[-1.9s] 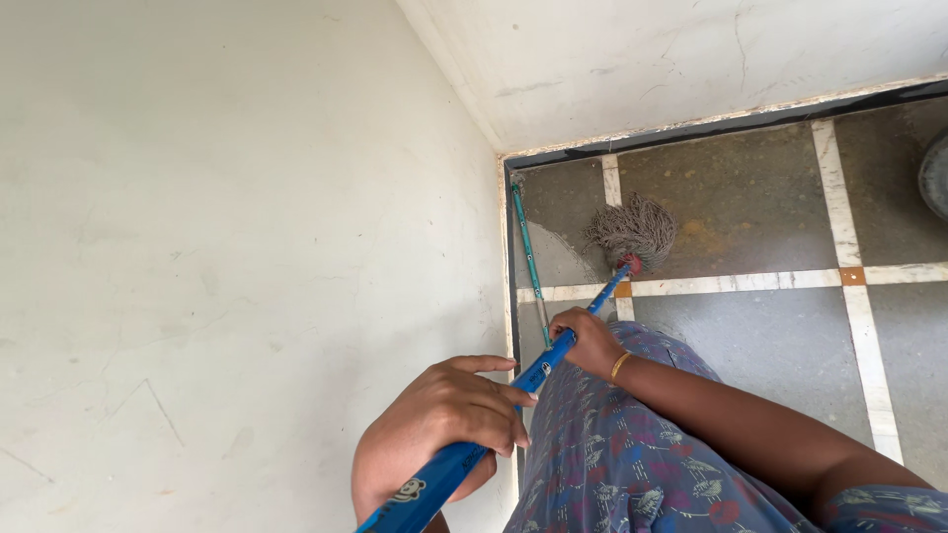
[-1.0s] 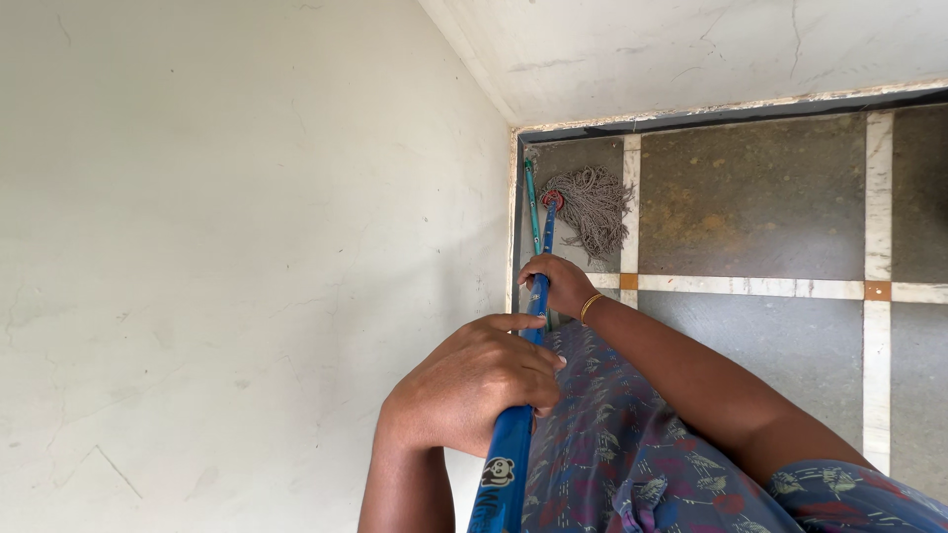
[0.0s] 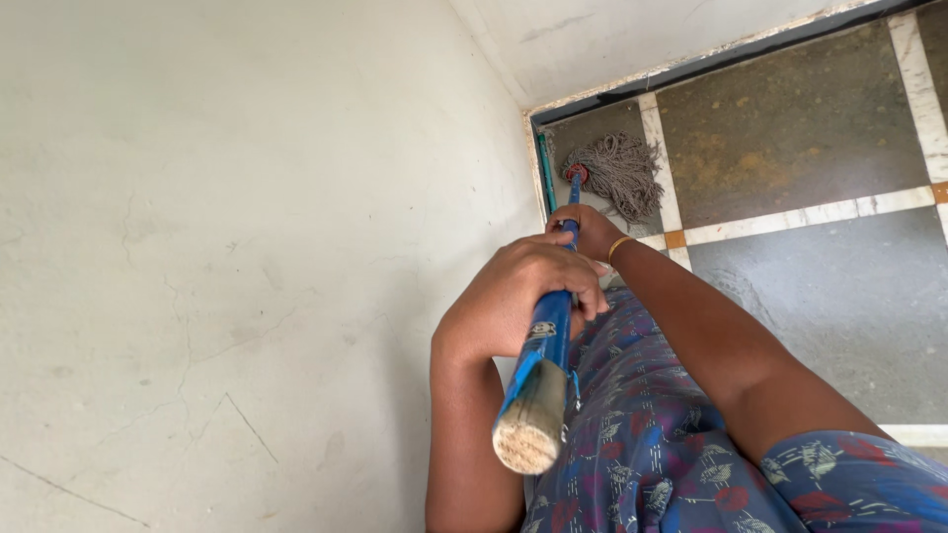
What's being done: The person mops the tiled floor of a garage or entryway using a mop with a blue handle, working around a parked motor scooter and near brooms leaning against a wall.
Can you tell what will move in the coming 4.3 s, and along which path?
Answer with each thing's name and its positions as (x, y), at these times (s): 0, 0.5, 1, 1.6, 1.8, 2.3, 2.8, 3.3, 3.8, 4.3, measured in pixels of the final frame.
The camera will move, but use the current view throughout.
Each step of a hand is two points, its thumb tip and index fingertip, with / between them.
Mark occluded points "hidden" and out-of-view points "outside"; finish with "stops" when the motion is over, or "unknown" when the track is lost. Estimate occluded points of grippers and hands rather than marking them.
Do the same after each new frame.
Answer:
string mop with blue handle: (569, 237) (592, 334) (670, 429) (588, 282) (581, 302) (594, 382) (597, 270) (702, 235) (859, 313) (835, 332)
left hand: (580, 328)/(583, 317) (545, 444)/(547, 456) (602, 494)/(624, 505) (635, 383)/(642, 384) (607, 404)/(615, 405) (592, 515)/(624, 513) (588, 371)/(599, 377) (669, 301)/(666, 309) (808, 365)/(807, 370) (786, 411)/(792, 409)
right hand: (556, 247)/(551, 240) (586, 313)/(590, 308) (674, 408)/(665, 394) (562, 260)/(562, 238) (555, 279)/(562, 269) (555, 351)/(585, 354) (589, 244)/(596, 240) (703, 216)/(710, 212) (834, 291)/(845, 295) (829, 291)/(835, 306)

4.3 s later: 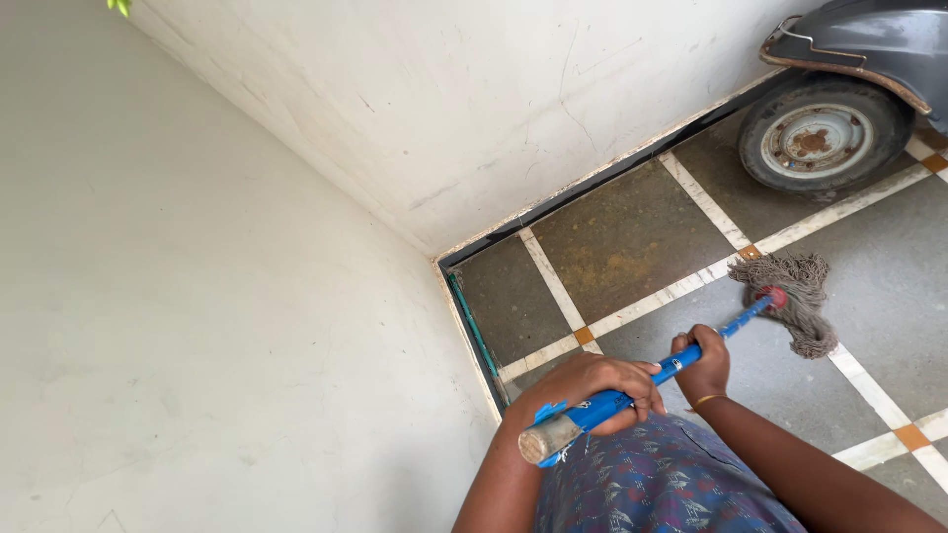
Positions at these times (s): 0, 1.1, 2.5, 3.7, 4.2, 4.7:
string mop with blue handle: (677, 363) (508, 394) (548, 399) (638, 277) (862, 236) outside
left hand: (639, 428)/(637, 423) (460, 466)/(458, 475) (566, 521)/(571, 503) (638, 310)/(645, 296) (882, 265)/(902, 250) outside
right hand: (681, 337)/(690, 348) (523, 384)/(527, 377) (533, 379)/(528, 370) (624, 289)/(631, 283) (829, 249)/(831, 247) outside

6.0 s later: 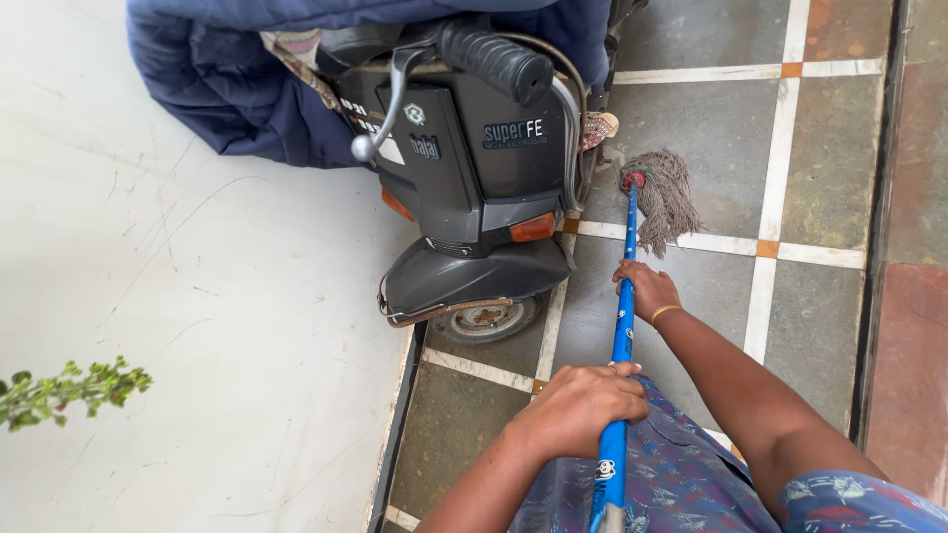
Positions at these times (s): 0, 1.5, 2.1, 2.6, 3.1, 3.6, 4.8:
string mop with blue handle: (624, 321) (633, 378) (514, 310) (574, 295) (762, 296) (865, 402) outside
left hand: (615, 427)/(625, 422) (542, 417)/(547, 415) (437, 367)/(441, 361) (471, 286)/(472, 284) (654, 319)/(613, 313) (842, 385)/(842, 371) outside
right hand: (621, 290)/(618, 280) (653, 370)/(662, 368) (533, 304)/(540, 304) (605, 313)/(615, 318) (744, 290)/(756, 306) (813, 389)/(816, 415) outside

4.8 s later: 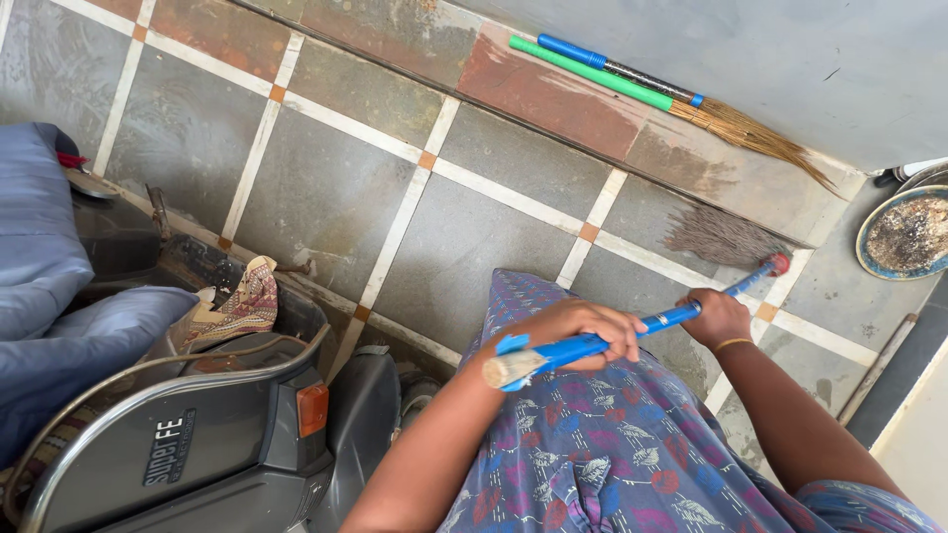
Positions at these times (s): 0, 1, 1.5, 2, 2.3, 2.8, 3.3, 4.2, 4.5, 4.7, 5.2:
string mop with blue handle: (664, 320) (536, 318) (448, 326) (480, 332) (535, 345) (626, 337) (728, 449) outside outside outside outside
left hand: (610, 366)/(605, 353) (448, 417)/(447, 421) (419, 493)/(409, 484) (495, 487)/(480, 490) (595, 511)/(581, 513) (749, 462)/(746, 468) outside outside outside outside outside
right hand: (678, 306)/(688, 309) (562, 287)/(565, 284) (458, 286)/(472, 277) (486, 296)/(494, 284) (529, 301)/(533, 288) (593, 280)/(583, 276) (662, 382)/(653, 381) (862, 473)/(855, 474) (886, 471)/(882, 475) (900, 476)/(890, 483) (883, 493)/(883, 501)

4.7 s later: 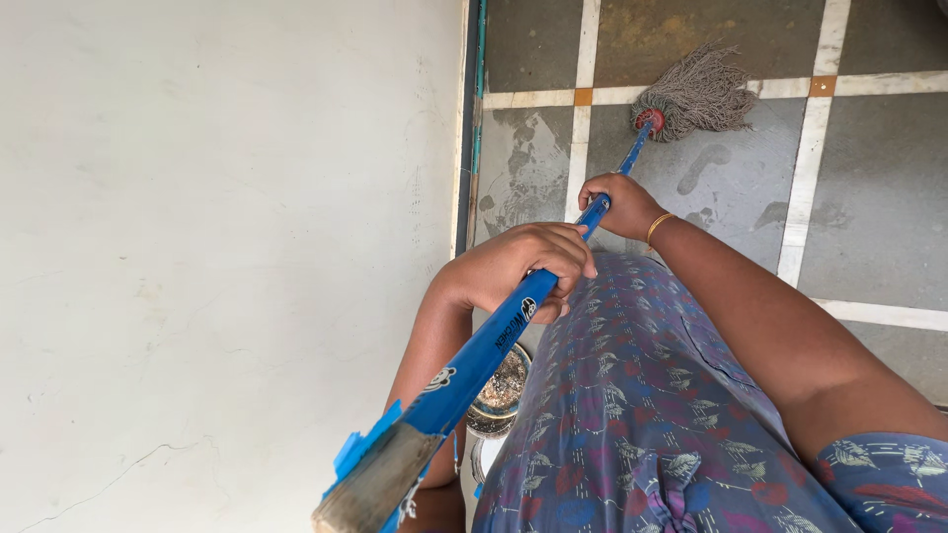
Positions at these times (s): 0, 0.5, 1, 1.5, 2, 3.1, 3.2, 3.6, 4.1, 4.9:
string mop with blue handle: (591, 218) (596, 196) (576, 195) (515, 232) (518, 230) (415, 248) (457, 263) (492, 286) (396, 167) (464, 152)
left hand: (556, 318)/(546, 297) (562, 282)/(543, 264) (526, 282)/(509, 258) (439, 322)/(435, 290) (443, 313)/(442, 284) (301, 281)/(294, 272) (358, 277)/(348, 265) (415, 287)/(409, 284) (360, 163)/(340, 168) (462, 72)/(470, 90)
right hand: (584, 221)/(588, 210) (586, 198)/(585, 191) (573, 195)/(573, 190) (542, 221)/(539, 212) (543, 221)/(541, 210) (459, 246)/(459, 240) (497, 270)/(500, 264) (534, 285)/(535, 274) (413, 165)/(422, 151) (477, 149)/(479, 142)

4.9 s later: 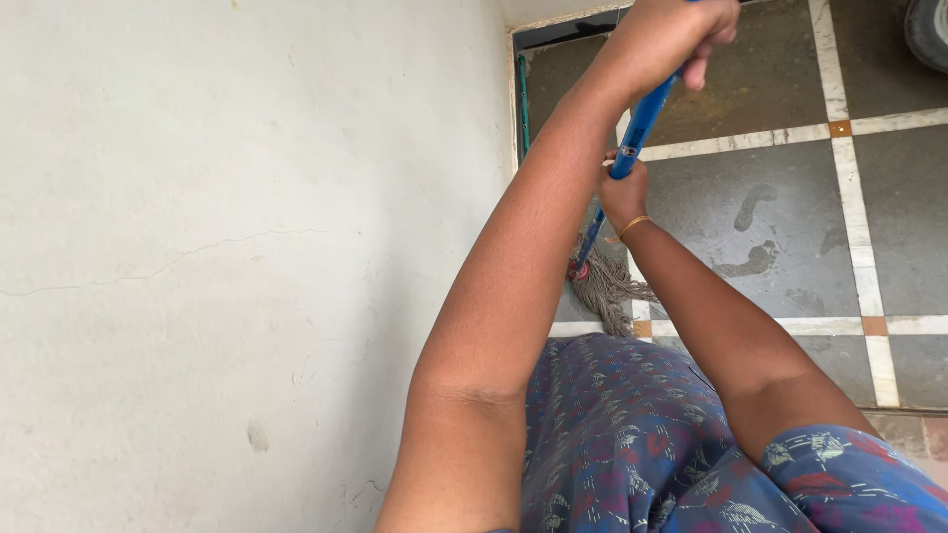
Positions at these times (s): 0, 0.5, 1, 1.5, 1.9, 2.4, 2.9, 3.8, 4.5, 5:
string mop with blue handle: (630, 148) (692, 119) (715, 131) (526, 171) (666, 168) (649, 162) (653, 145) (621, 283) (566, 274) (782, 358)
left hand: (734, 15)/(724, 40) (783, 56)/(770, 73) (830, 38)/(797, 79) (747, 23)/(713, 55) (738, 27)/(720, 61) (724, 27)/(709, 59) (700, 41)/(690, 62) (598, 296)/(606, 295) (549, 303)/(544, 303) (753, 388)/(754, 383)
right hand: (601, 168)/(602, 160) (613, 164)/(608, 155) (596, 199)/(607, 179) (585, 129)/(589, 116) (643, 205)/(640, 202) (623, 187)/(619, 181) (637, 170)/(628, 161) (613, 293)/(605, 271) (584, 277)/(582, 272) (771, 356)/(771, 345)

